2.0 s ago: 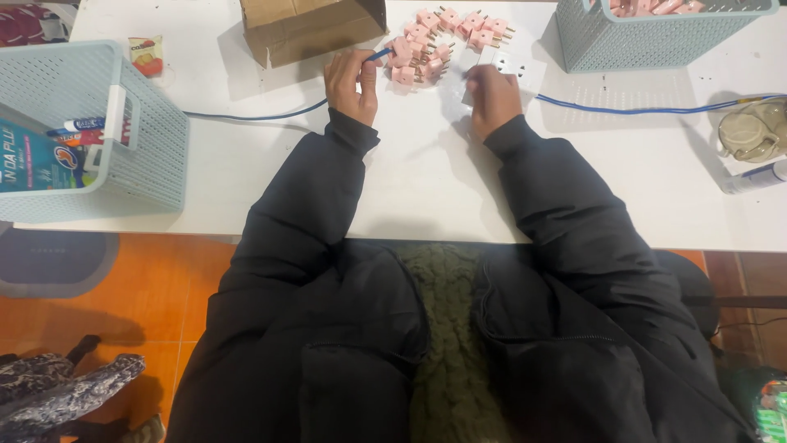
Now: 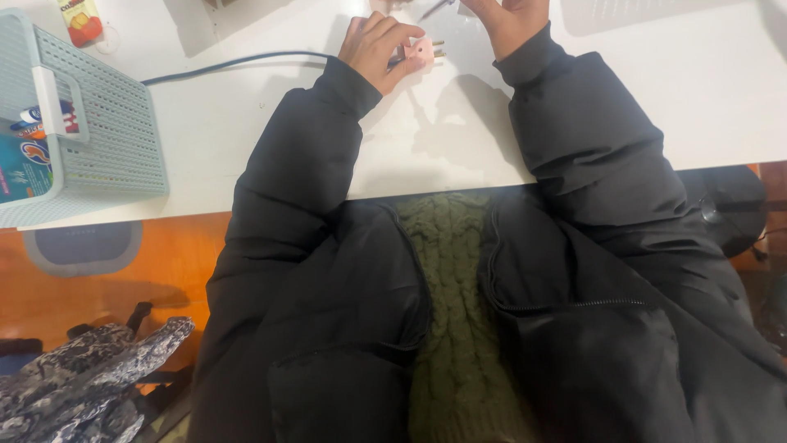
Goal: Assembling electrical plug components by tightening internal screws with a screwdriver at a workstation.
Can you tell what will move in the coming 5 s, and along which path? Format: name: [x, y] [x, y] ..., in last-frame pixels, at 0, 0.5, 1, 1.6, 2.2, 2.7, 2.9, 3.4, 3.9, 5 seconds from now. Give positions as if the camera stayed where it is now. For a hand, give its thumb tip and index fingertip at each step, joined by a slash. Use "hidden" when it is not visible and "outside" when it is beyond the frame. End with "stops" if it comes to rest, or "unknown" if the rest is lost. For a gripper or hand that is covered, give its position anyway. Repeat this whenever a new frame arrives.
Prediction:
pink two-pin plug: [419, 50] [425, 60] [429, 61] [431, 65] stops
blue plug cable: [240, 59] [244, 72] stops
left hand: [421, 61]/[418, 45] [432, 66]/[421, 54] [432, 70]/[420, 53] [437, 75]/[424, 57] [436, 78]/[424, 64] stops

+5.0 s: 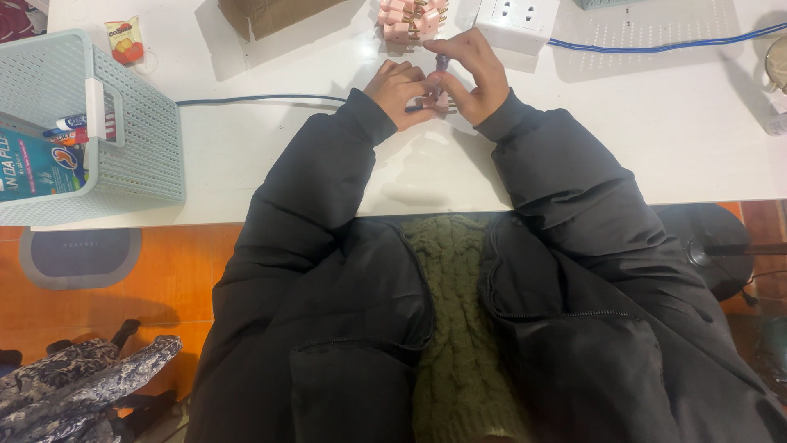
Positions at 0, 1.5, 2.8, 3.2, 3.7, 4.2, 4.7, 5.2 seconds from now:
pink two-pin plug: [437, 102] [437, 106] [417, 60] [416, 61] [415, 63] [408, 54] stops
clear-handled screwdriver: [440, 69] [453, 59] [461, 112] [454, 116] [442, 104] [441, 97] [427, 101] [452, 80]
small dark screw: hidden hidden [428, 99] [420, 95] [410, 90] [400, 90] [397, 92] [411, 89]
left hand: [440, 113]/[432, 102] [435, 110]/[435, 100] [399, 48]/[397, 41] [397, 48]/[395, 28] [397, 49]/[394, 27] [386, 47]/[384, 29] [388, 47]/[383, 27] [388, 47]/[387, 36]
right hand: [436, 69]/[429, 43] [455, 50]/[448, 26] [444, 113]/[434, 110] [448, 109]/[427, 106] [436, 97]/[419, 92] [425, 93]/[416, 92] [412, 97]/[399, 92] [438, 78]/[431, 76]

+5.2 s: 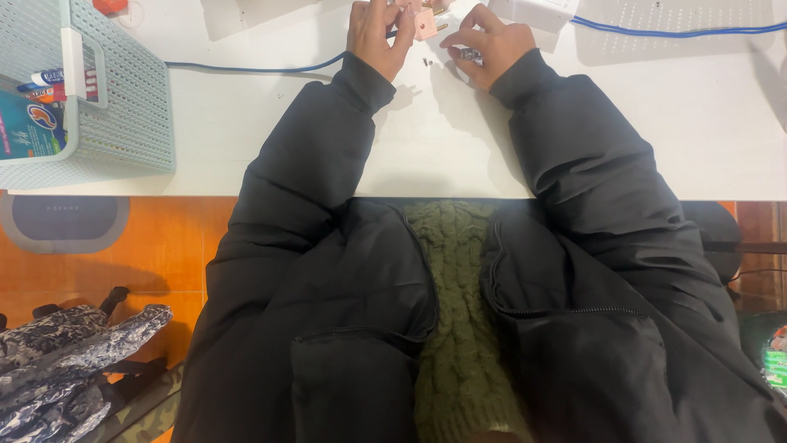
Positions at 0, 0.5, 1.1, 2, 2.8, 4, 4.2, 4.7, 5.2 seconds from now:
pink two-pin plug: [424, 25] [425, 24] [425, 26] [430, 45] [441, 71] [444, 73] stops
clear-handled screwdriver: [469, 54] [459, 71] [454, 81] [479, 52] [476, 68] [497, 23] [481, 28] [477, 29] [475, 32]
pink plug cover: hidden hidden hidden hidden [443, 68] [468, 53] stops
left hand: [403, 13]/outside [404, 12]/outside [404, 12]/[403, 5] [419, 27]/outside [439, 86]/[445, 39] [452, 81]/[451, 72] stops
right hand: [454, 51]/[446, 48] [437, 68]/[433, 63] [436, 78]/[431, 74] [445, 66]/[448, 22] [445, 84]/[450, 65] [493, 4]/[490, 15] [482, 17]/[477, 21] [476, 27]/[474, 25] [473, 26]/[477, 10]

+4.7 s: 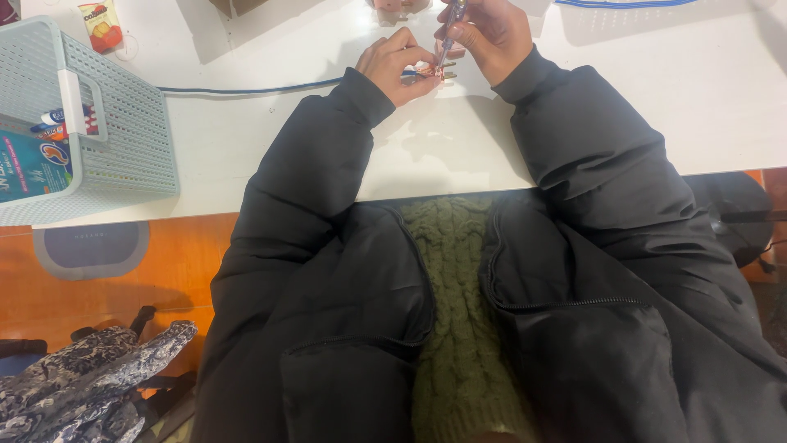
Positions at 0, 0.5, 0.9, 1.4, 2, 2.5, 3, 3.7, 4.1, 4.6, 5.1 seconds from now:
clear-handled screwdriver: [451, 26] [449, 29] [446, 36] [448, 38] [448, 40] [447, 38] [469, 12] [454, 31] [450, 35] [445, 39] [440, 41]
left hand: [438, 79]/[432, 68] [439, 78]/[431, 68] [441, 81]/[434, 74] [441, 80]/[433, 75] [441, 80]/[432, 73] [441, 81]/[429, 77] [423, 56]/[418, 49] [436, 94]/[420, 83] [435, 93]/[420, 82] [430, 91]/[423, 83] [429, 91]/[424, 83]
right hand: [449, 24]/[448, 22] [446, 23]/[449, 6] [436, 36]/[439, 12] [440, 36]/[445, 15] [433, 46]/[447, 24] [454, 30]/[442, 16] outside [449, 27]/outside [440, 35]/[446, 10] [437, 36]/[433, 18] [425, 43]/[423, 16]

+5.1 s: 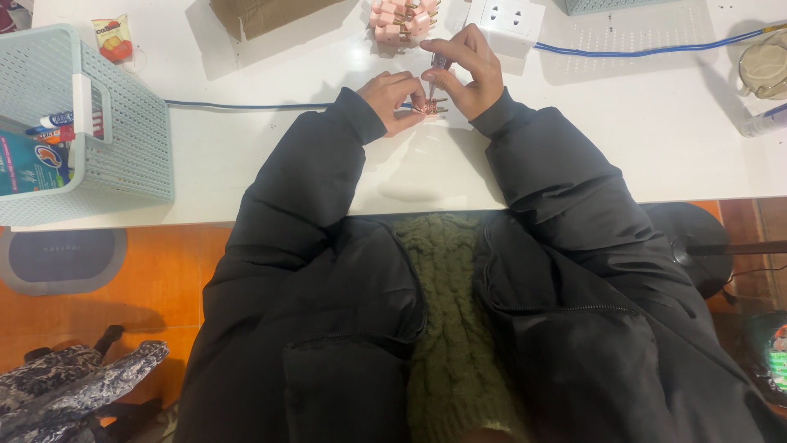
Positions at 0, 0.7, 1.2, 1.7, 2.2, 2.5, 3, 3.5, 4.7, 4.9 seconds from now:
right hand: [423, 69]/[423, 46] [440, 64]/[429, 40] [433, 66]/[428, 42] [434, 68]/[427, 47] [443, 63]/[435, 39] [434, 67]/[430, 48] [445, 66]/[432, 38] [436, 67]/[430, 50] [443, 68]/[432, 42] [432, 71]/[427, 51]

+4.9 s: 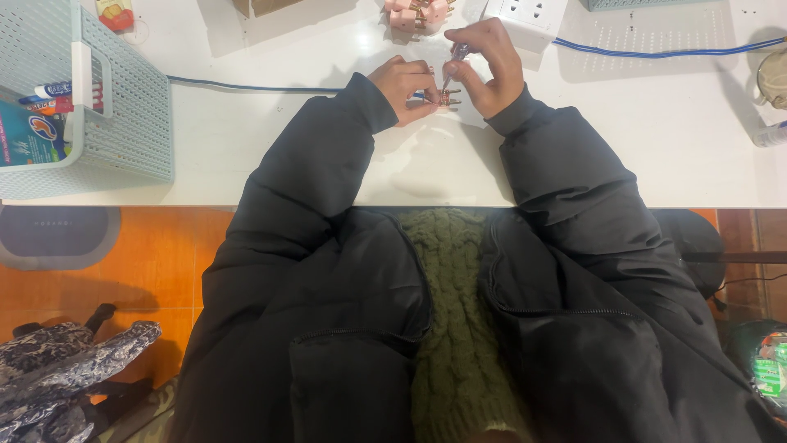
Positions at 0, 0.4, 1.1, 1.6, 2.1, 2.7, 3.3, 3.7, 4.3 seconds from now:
right hand: [452, 59]/[447, 38] [455, 54]/[450, 35] [464, 53]/[463, 30] [460, 60]/[459, 37] [460, 62]/[458, 38] [468, 65]/[455, 43] [451, 69]/[445, 50] [451, 69]/[444, 52] [457, 66]/[447, 51]

